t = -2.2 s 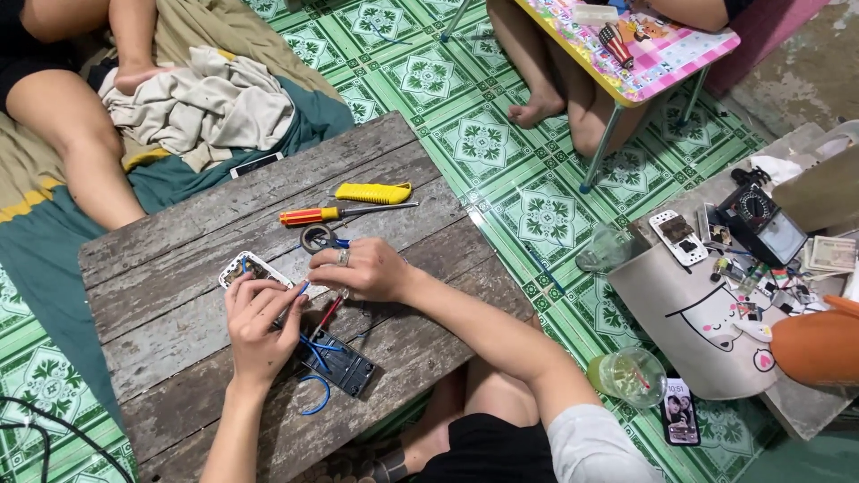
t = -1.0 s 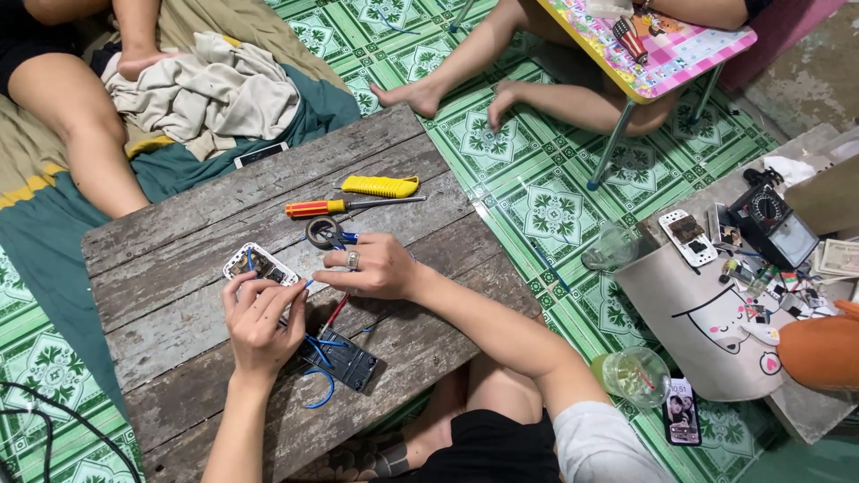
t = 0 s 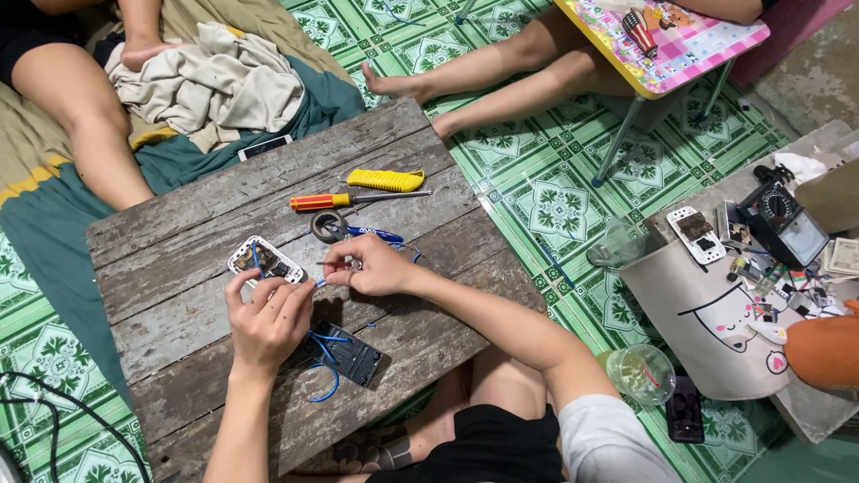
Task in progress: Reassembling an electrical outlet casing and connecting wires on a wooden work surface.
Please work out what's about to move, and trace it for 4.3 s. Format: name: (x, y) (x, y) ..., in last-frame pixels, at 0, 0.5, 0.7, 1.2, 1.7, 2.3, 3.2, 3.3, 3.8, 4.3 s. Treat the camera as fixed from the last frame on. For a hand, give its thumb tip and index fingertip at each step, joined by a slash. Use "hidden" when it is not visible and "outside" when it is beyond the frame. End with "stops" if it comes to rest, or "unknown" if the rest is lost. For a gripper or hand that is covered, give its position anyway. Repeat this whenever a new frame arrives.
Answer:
small red-shaft screwdriver: (342, 309) (341, 311) (346, 312) (345, 311) (345, 308) (345, 306) (349, 290) (347, 289) (340, 295) (332, 315)
blue connecting wires: (315, 337) (315, 343) (316, 342) (316, 342) (317, 341) (316, 339) (293, 331) (293, 331) (298, 328) (289, 313)
left hand: (309, 282)/(310, 283) (309, 284)/(309, 284) (307, 285)/(308, 285) (310, 285)/(308, 286) (309, 282)/(309, 282) (312, 280)/(311, 281) (285, 286)/(293, 282) (289, 284)/(295, 282) (286, 277)/(287, 274) (267, 272)/(270, 270)
right hand: (327, 283)/(330, 278) (329, 276)/(323, 275) (325, 277)/(322, 281) (329, 277)/(322, 275) (329, 275)/(321, 272) (333, 273)/(326, 268) (321, 266)/(317, 270) (322, 267)/(316, 272) (315, 282)/(314, 279) (327, 295)/(302, 288)

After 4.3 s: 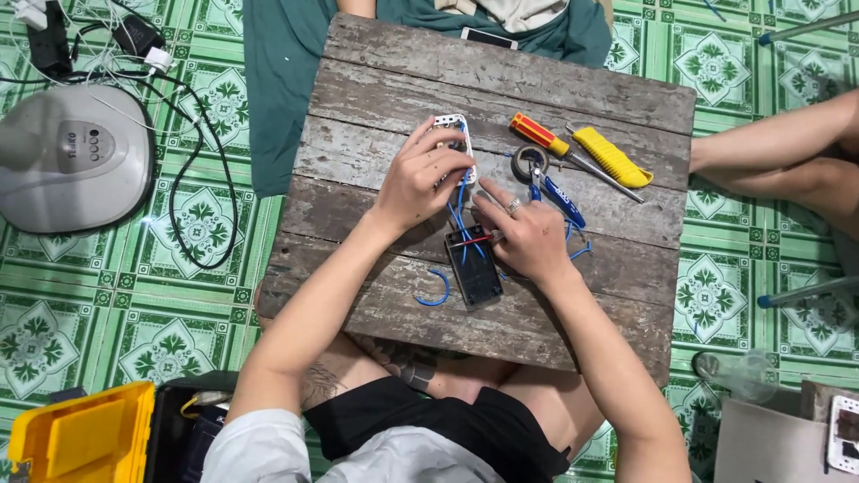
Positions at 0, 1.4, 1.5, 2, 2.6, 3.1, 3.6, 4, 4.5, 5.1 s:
white outlet faceplate: (455, 145) (460, 151) (462, 152) (444, 157) (440, 174) (456, 186) stops
black outlet back cover: (474, 266) (474, 253) (473, 254) (513, 283) stops
small red-shaft screwdriver: (483, 239) (486, 238) (487, 240) (477, 238) (524, 183) (502, 213) (506, 225) (506, 224) (506, 222) (502, 216)
blue connecting wires: (459, 212) (448, 209) (447, 209) (442, 209) (461, 223) (471, 242) (466, 245) (468, 243) (470, 238) (471, 232)
left hand: (468, 165)/(474, 165) (458, 163)/(459, 164) (457, 165)/(459, 166) (452, 177)/(460, 163) (453, 184)/(459, 183) (464, 199)/(476, 194) (458, 199)/(464, 204) (461, 197)/(466, 202) (463, 193)/(468, 195) (465, 190)/(469, 193)
right hand: (490, 220)/(479, 199) (489, 221)/(483, 203) (489, 223)/(484, 205) (492, 228)/(484, 200) (529, 197)/(525, 180) (504, 224)/(496, 200) (505, 231)/(504, 222) (504, 229)/(503, 220) stops

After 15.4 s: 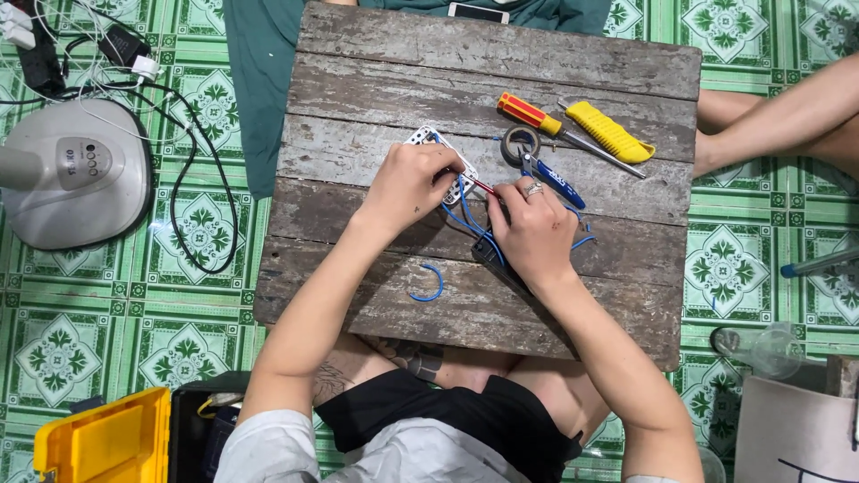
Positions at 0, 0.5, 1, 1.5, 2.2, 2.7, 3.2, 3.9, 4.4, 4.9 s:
small red-shaft screwdriver: (489, 188) (489, 188) (489, 185) (490, 181) (487, 169) (481, 175) stops
right hand: (494, 192)/(499, 194) (493, 191)/(498, 194) (492, 186)/(499, 191) (495, 184)/(504, 188) (494, 171)/(503, 179) (489, 179)/(495, 187) stops

